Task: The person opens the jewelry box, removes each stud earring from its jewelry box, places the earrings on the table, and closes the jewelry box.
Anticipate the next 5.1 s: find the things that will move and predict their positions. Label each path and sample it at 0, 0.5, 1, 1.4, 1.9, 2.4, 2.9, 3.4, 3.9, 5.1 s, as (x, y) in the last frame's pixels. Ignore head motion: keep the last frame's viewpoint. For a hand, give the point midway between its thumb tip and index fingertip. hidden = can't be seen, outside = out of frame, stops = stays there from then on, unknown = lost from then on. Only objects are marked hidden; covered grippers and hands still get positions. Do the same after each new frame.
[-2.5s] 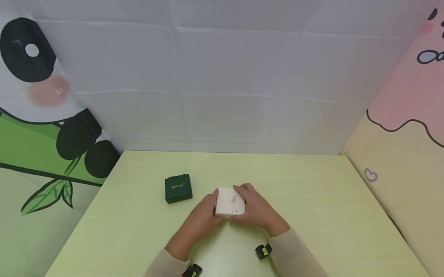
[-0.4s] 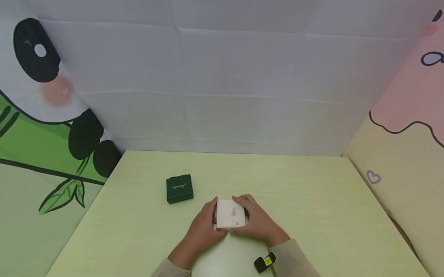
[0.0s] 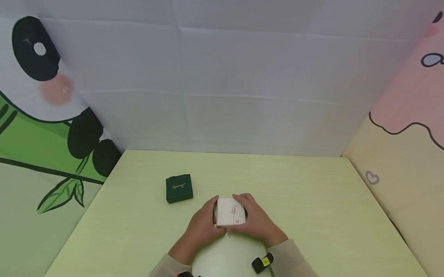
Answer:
white box lid with pink flower print: (231, 212) (230, 213) (235, 212) (233, 214) (234, 214) (234, 214) (234, 213) (234, 211) (234, 210) (252, 186)
white jewelry box base with black insert: hidden hidden hidden hidden (232, 230) (232, 230) (231, 230) (230, 230) (230, 229) (235, 218)
right hand: (223, 210) (223, 212) (227, 212) (226, 214) (226, 214) (225, 214) (226, 213) (226, 211) (226, 210) (245, 186)

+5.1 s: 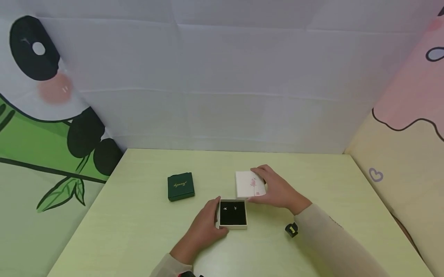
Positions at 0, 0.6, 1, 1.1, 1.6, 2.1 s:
white box lid with pink flower print: (250, 184) (255, 175) (257, 172) (258, 172) (259, 176) hidden
right hand: (243, 183) (249, 175) (251, 171) (252, 171) (254, 176) unknown

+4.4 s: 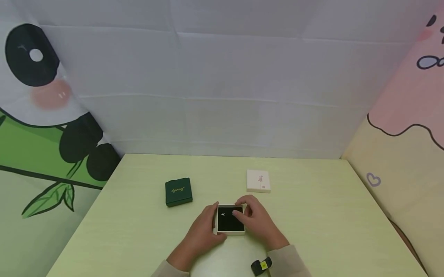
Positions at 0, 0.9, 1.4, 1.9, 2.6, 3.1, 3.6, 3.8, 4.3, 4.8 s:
small silver stud earring: (233, 214) (233, 214) (233, 214) (234, 214) (234, 215) (234, 215) (234, 215) (234, 214) (236, 213) (243, 208)
right hand: (229, 208) (227, 211) (226, 212) (227, 214) (229, 215) (229, 215) (229, 215) (230, 214) (232, 212) (239, 208)

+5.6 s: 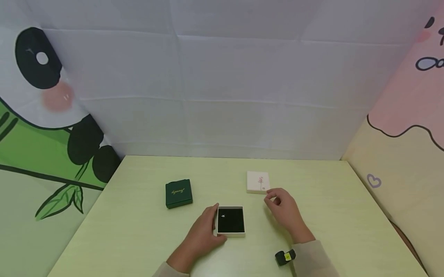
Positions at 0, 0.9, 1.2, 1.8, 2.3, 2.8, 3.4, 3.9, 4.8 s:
right hand: (260, 199) (262, 200) (262, 200) (260, 202) (259, 202) (260, 200) (252, 199) (240, 203) (223, 206)

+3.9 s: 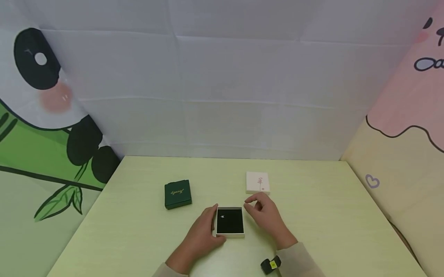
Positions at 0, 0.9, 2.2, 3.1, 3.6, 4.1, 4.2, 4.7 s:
right hand: (239, 203) (221, 207) (216, 213) (216, 216) stops

